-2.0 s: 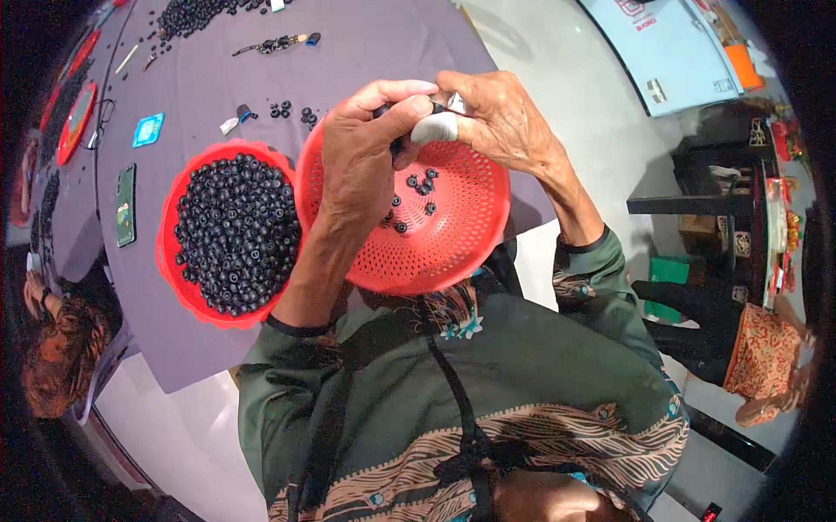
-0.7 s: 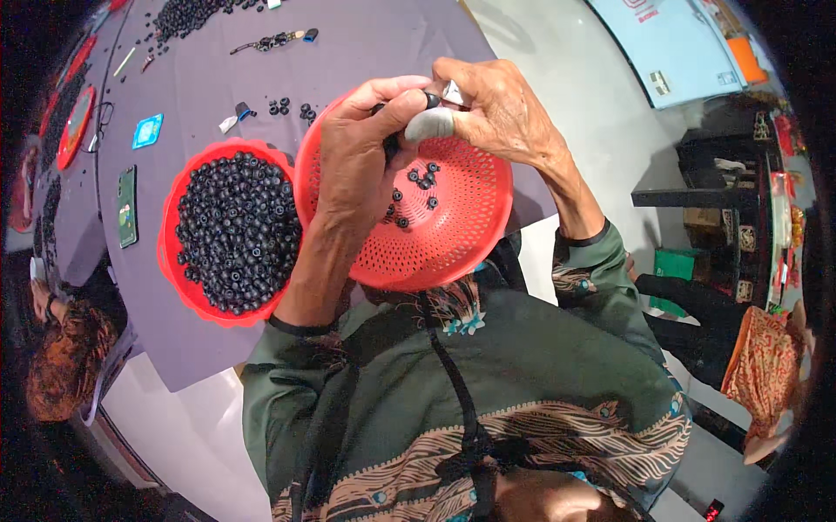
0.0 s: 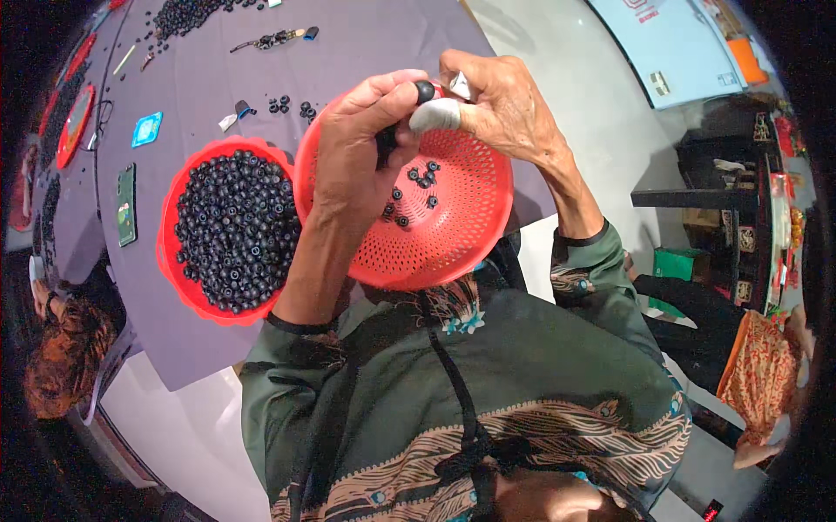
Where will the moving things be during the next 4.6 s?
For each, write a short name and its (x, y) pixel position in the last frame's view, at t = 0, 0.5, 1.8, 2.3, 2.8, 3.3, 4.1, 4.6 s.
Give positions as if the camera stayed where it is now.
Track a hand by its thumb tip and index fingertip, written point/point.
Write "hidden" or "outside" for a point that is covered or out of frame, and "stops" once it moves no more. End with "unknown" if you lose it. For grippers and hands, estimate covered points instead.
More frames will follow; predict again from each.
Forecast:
small knife with white-wrapped handle: (458, 86) (447, 93) (459, 108) (425, 136) (444, 107) (467, 92) (475, 78) (468, 80)
handful of black seeds: (385, 142) (387, 141) (358, 160) (375, 146) (376, 132) (381, 144) (383, 143) (386, 135)
round black seed: (425, 91) (422, 89) (415, 150) hidden hidden hidden hidden hidden
round black seed: hidden hidden hidden hidden (399, 102) (405, 91) (421, 89) (432, 88)
left hand: (406, 84)/(416, 78) (405, 83)/(419, 78) (351, 121)/(369, 128) (373, 117)/(385, 109) (365, 92)/(388, 87) (384, 83)/(404, 81) (400, 88)/(418, 69) (410, 84)/(422, 66)
right hand: (418, 115)/(452, 93) (413, 115)/(443, 97) (423, 131)/(453, 116) (401, 149)/(388, 118) (410, 123)/(404, 91) (420, 109)/(422, 74) (443, 100)/(462, 92) (425, 140)/(466, 93)

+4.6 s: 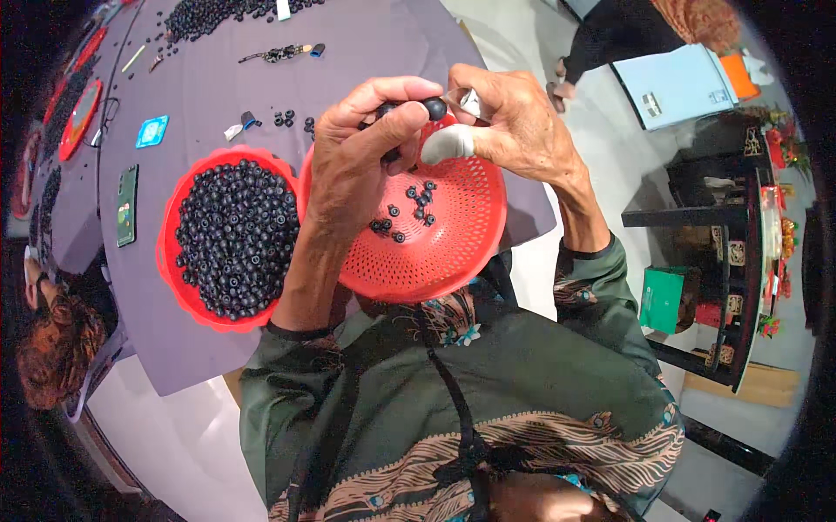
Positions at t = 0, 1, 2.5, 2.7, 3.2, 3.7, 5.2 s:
small knife with white-wrapped handle: (469, 102) (457, 97) (443, 109) (443, 112) (453, 103) (442, 104) (436, 137)
round black seed: (435, 108) (434, 104) (424, 110) (424, 112) (419, 108) hidden (410, 123)
right hand: (427, 157)/(466, 115) (420, 140)/(457, 106) (413, 130)/(427, 114) (413, 136)/(419, 112) (415, 135)/(449, 112) (408, 137)/(441, 112) (427, 138)/(411, 112)

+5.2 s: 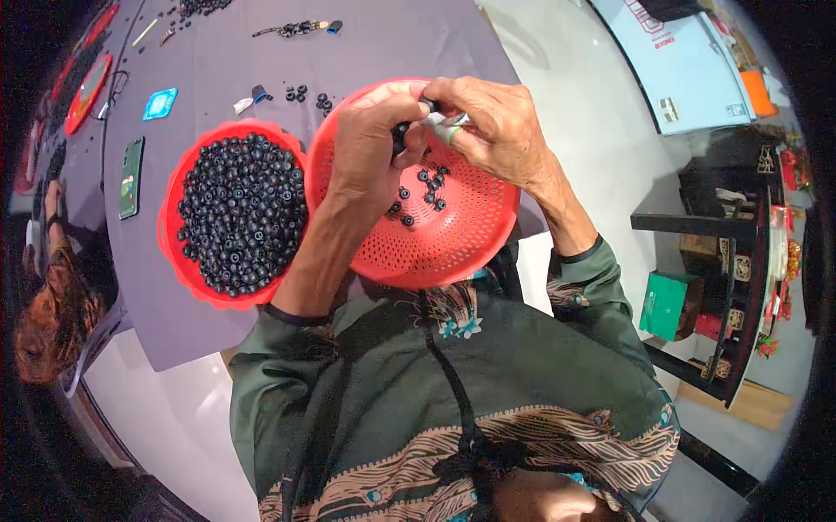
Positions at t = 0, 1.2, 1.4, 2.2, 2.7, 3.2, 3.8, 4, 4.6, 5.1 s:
small knife with white-wrapped handle: (455, 120) (476, 101) (474, 102) (473, 102) (468, 114) (445, 141) (435, 155) (430, 149) (470, 122) (484, 106)
handful of black seeds: (398, 137) (405, 147) (404, 146) (405, 143) (378, 157) (377, 166) (393, 146) (396, 142) stops
round black seed: (428, 104) (452, 105) (451, 104) (451, 101) (402, 126) hidden hidden hidden hidden hidden
left hand: (418, 105)/(428, 96) (436, 104)/(441, 95) (433, 102)/(438, 94) (433, 98)/(437, 90) (386, 117)/(398, 122) (375, 126)/(395, 131) (358, 95)/(410, 100) (366, 90)/(415, 95) (413, 100)/(426, 100) (417, 93)/(431, 86)
right hand: (445, 120)/(431, 93) (440, 136)/(469, 114) (440, 138)/(468, 116) (443, 119)/(465, 108) (438, 131)/(461, 120) (438, 152)/(427, 139) (421, 160)/(402, 132) (429, 150)/(409, 129) (439, 122)/(440, 96) (436, 117)/(429, 81)

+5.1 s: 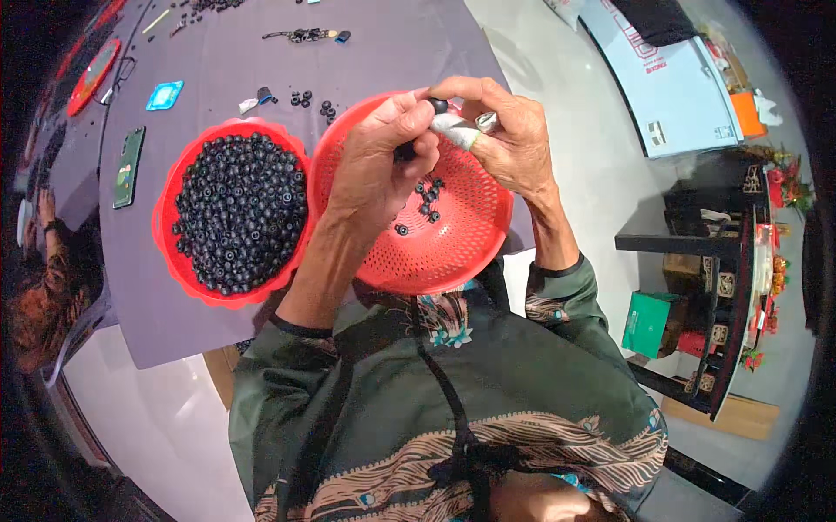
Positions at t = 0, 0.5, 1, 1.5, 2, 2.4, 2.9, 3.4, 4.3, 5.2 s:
small knife with white-wrapped handle: (486, 121) (495, 110) (480, 104) (475, 101) (471, 101) (471, 102) (458, 108) (470, 100) (459, 108) (461, 108)
handful of black seeds: (405, 151) (397, 125) (398, 112) (395, 111) (392, 119) (394, 122) (394, 131) stops
left hand: (425, 104)/(438, 99) (439, 105)/(446, 89) (439, 102)/(450, 89) (439, 98)/(449, 86) (432, 97)/(441, 88) (435, 97)/(442, 88) (428, 100)/(437, 93) (429, 95)/(440, 88) stops
right hand: (441, 129)/(437, 94) (469, 122)/(481, 119) (439, 146)/(480, 116) (433, 137)/(472, 111) (431, 125)/(468, 108) (434, 121)/(467, 108) (432, 120)/(454, 112) (430, 128)/(472, 107) (429, 123)/(455, 109) (428, 131)/(457, 107)

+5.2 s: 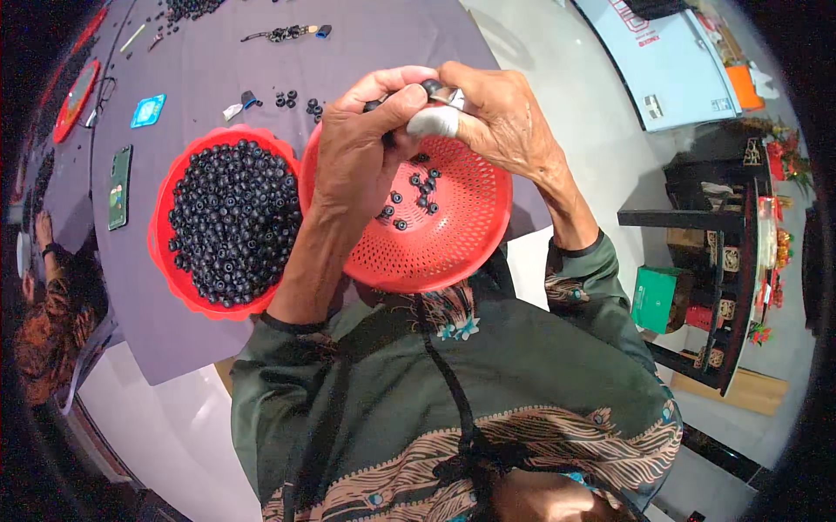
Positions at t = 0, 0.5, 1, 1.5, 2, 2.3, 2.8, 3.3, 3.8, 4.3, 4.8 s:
small knife with white-wrapped handle: (452, 98) (469, 111) (464, 126) (470, 122) (464, 110) (461, 109) (452, 111) (452, 114) (455, 119) (429, 131) (449, 115)
handful of black seeds: (385, 133) (388, 141) (392, 149) (387, 156) (388, 152) (387, 152) (388, 148) (382, 147) (367, 152) (389, 145) (392, 154)
round black seed: (431, 89) (429, 98) (429, 109) (429, 110) (439, 114) (438, 111) (435, 102) (426, 104) hidden hidden hidden
left hand: (417, 88)/(424, 75) (416, 95)/(414, 92) (421, 105)/(423, 99) (412, 105)/(424, 103) (424, 112)/(429, 98) (425, 110)/(428, 96) (423, 106)/(427, 92) (414, 108)/(416, 96) (367, 118)/(387, 115) (388, 105)/(414, 97) (405, 108)/(427, 104)
right hand: (420, 125)/(448, 97) (439, 117)/(428, 84) (441, 124)/(429, 95) (434, 130)/(436, 95) (428, 141)/(453, 113) (426, 140)/(455, 113) (424, 129)/(456, 109) (425, 133)/(452, 112) (426, 139)/(448, 125) (429, 133)/(407, 110) (441, 124)/(427, 103)

